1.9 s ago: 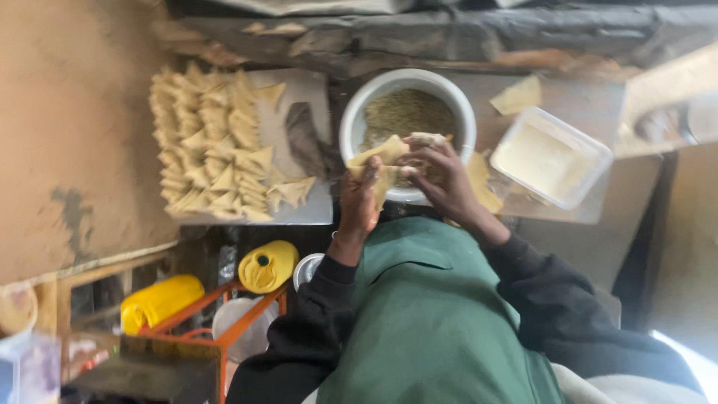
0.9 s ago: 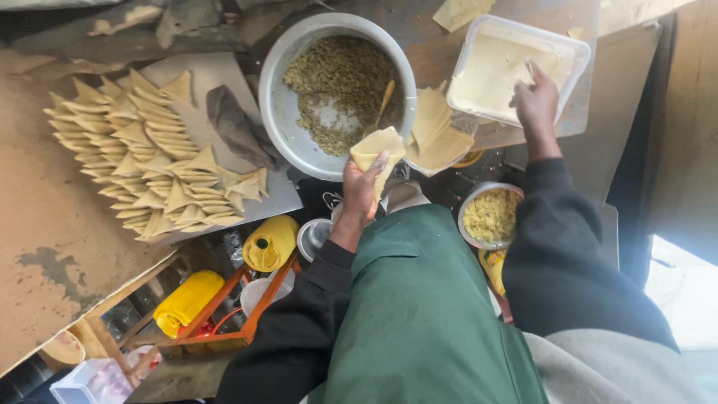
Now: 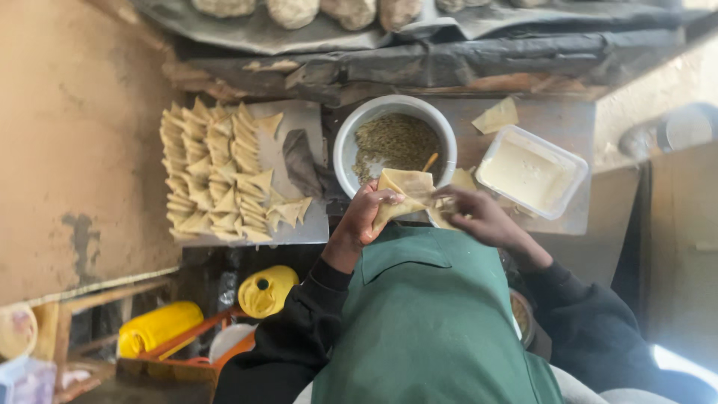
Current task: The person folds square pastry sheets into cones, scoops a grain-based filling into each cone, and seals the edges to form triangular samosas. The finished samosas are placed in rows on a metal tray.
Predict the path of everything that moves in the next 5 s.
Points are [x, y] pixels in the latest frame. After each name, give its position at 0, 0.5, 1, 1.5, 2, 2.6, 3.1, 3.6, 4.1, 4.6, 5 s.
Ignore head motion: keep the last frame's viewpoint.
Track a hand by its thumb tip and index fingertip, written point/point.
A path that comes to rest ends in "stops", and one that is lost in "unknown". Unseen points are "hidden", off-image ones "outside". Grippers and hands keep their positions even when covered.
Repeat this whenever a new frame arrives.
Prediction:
folded samosa pastry: [402, 192] [334, 226] [303, 240] [304, 226] [302, 226] [323, 223] [322, 220] [321, 200] [351, 218] [275, 210] [229, 227]
left hand: [397, 195]/[404, 183] [339, 230]/[341, 219] [308, 247]/[312, 225] [307, 235]/[310, 222] [297, 228]/[297, 219] [342, 220]/[346, 205] [334, 228]/[336, 206] [311, 202]/[331, 188] [351, 226]/[353, 212] [273, 217]/[280, 201] [245, 229]/[248, 221]
right hand: [444, 217]/[429, 193] [360, 237]/[328, 217] [340, 259]/[302, 240] [312, 237]/[280, 219] [320, 227]/[298, 205] [319, 218]/[306, 209] [319, 222]/[303, 197] [326, 228]/[304, 202] [338, 204]/[330, 173] [298, 220]/[299, 189] [244, 229]/[242, 209]

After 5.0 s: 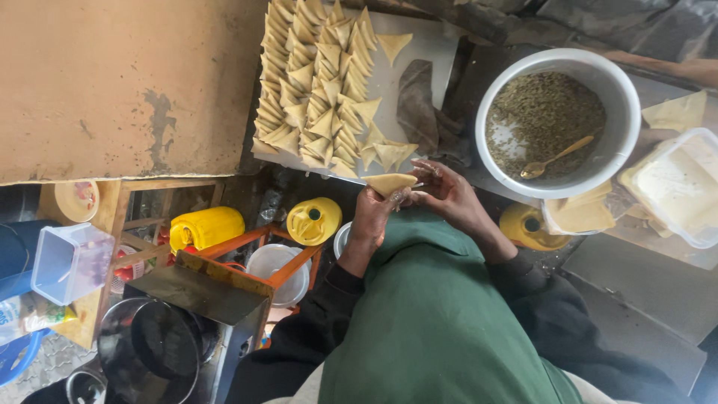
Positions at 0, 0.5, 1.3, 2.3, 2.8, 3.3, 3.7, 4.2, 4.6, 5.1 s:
folded samosa pastry: [389, 184] [376, 186] [351, 160] hidden hidden hidden hidden hidden hidden hidden
folded samosa pastry: hidden hidden hidden hidden hidden hidden [645, 197] [607, 223] [574, 226] [555, 215]
left hand: [407, 191]/[408, 180] [390, 196]/[394, 189] [360, 163]/[360, 158] [471, 186]/[462, 172] [469, 192]/[468, 184] [427, 224]/[425, 218] [516, 214]/[516, 210] [604, 235]/[614, 224] [565, 242]/[572, 224] [554, 243]/[547, 221]
right hand: [418, 197]/[414, 167] [398, 186]/[397, 175] [412, 170]/[419, 152] [638, 225]/[641, 219] [620, 201]/[623, 192] [620, 189]/[630, 179] [649, 205]/[640, 205] [645, 240]/[652, 231] [588, 235]/[598, 223] [559, 230]/[560, 212]

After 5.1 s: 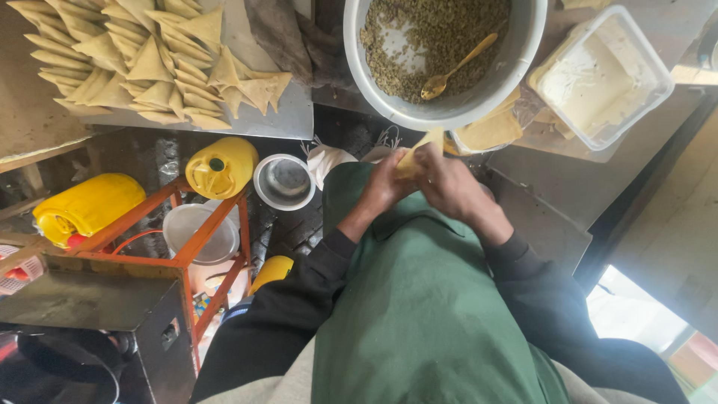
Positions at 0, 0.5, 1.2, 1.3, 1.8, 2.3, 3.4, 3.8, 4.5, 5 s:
folded samosa pastry: [420, 155] [346, 152] [294, 128] [304, 122] [352, 101] [420, 72] [452, 91] [454, 82] [649, 145] [629, 163]
gold spoon: [458, 67] [459, 76] [441, 83] [439, 84] [428, 89] [491, 21] [491, 69] [489, 45] [463, 59] [463, 59]
left hand: [424, 184]/[418, 159] [378, 156]/[370, 136] [336, 107]/[314, 103] [344, 109]/[323, 106] [372, 110]/[348, 90] [437, 102]/[414, 61] [466, 115]/[459, 79] [482, 99]/[478, 70] [600, 183]/[662, 116] [622, 215]/[677, 145]
right hand: [418, 176]/[418, 155] [463, 68]/[455, 59] [464, 24]/outside [449, 49]/[441, 23] [461, 92]/[439, 89] [529, 79]/[518, 67] [546, 122]/[532, 94] [550, 111]/[544, 86] [573, 207]/[643, 200] [606, 189]/[621, 165]

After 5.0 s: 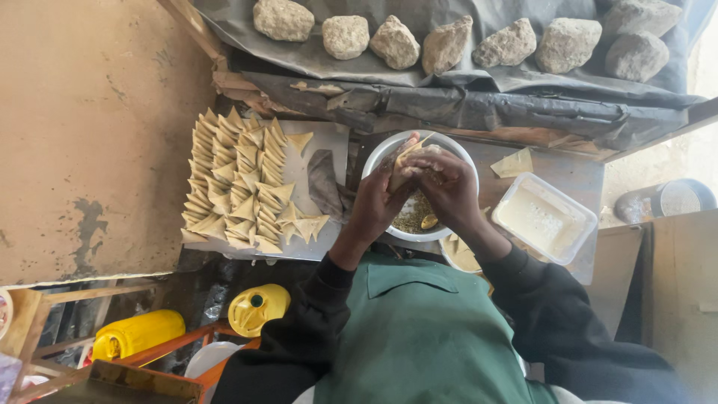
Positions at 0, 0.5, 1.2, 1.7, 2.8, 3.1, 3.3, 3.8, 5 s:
folded samosa pastry: [405, 160] [387, 171] [480, 189] [463, 214] [488, 215] [480, 214] [478, 209] [455, 222] [483, 204]
left hand: [417, 183]/[410, 149] [401, 185]/[406, 182] [490, 198]/[481, 171] [471, 218]/[459, 201] [485, 216]/[493, 205] [481, 218]/[486, 204] [473, 217]/[478, 206] [458, 228]/[463, 214] [479, 210]/[487, 195]
right hand: [409, 175]/[407, 164] [385, 172]/[373, 150] [496, 199]/[497, 196] [555, 204]/[564, 194] [522, 240]/[505, 214] [511, 223]/[499, 197] [501, 235]/[493, 202] [555, 210]/[562, 196] [514, 232]/[507, 197]

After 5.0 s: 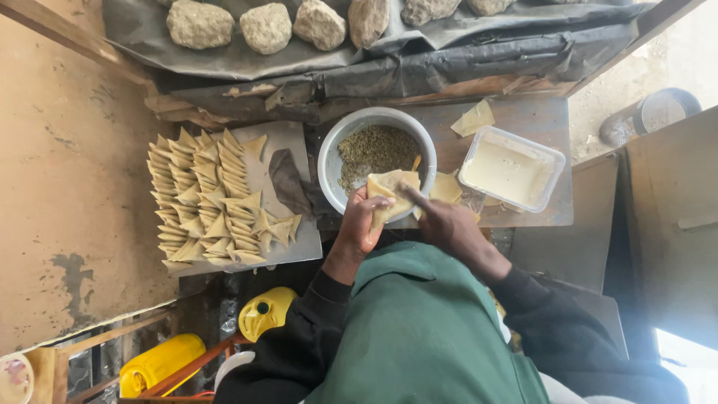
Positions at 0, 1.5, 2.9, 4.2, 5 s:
folded samosa pastry: [392, 194] [396, 221] [261, 229] [252, 191] [252, 191]
pastry sheet cone: hidden hidden hidden [454, 225] [398, 243]
left hand: [388, 202]/[395, 183] [383, 214]/[398, 209] [254, 227]/[256, 229] [452, 228]/[454, 222] [401, 266]/[397, 246]
right hand: [431, 216]/[412, 183] [384, 201]/[371, 170] [316, 263]/[319, 242] [454, 241]/[456, 236] [399, 245]/[398, 236]

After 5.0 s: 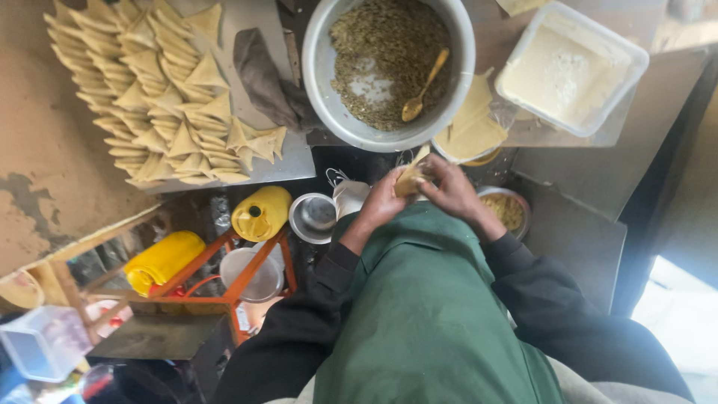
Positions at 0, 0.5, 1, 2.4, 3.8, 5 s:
pastry sheet cone: [412, 173] [306, 191] [275, 187] [309, 138] [376, 79] [331, 107]
gold spoon: [425, 85] [408, 101] [386, 42] [389, 90] [412, 78] [336, 16]
left hand: [411, 197]/[408, 171] [332, 175]/[312, 176] [299, 164]/[282, 166] [329, 138]/[314, 129] [377, 97]/[369, 77] [360, 112]/[341, 99]
right hand: [416, 183]/[416, 170] [409, 102]/[403, 94] [391, 50]/[382, 35] [412, 91]/[400, 89] [448, 114]/[432, 93] [350, 77]/[350, 45]

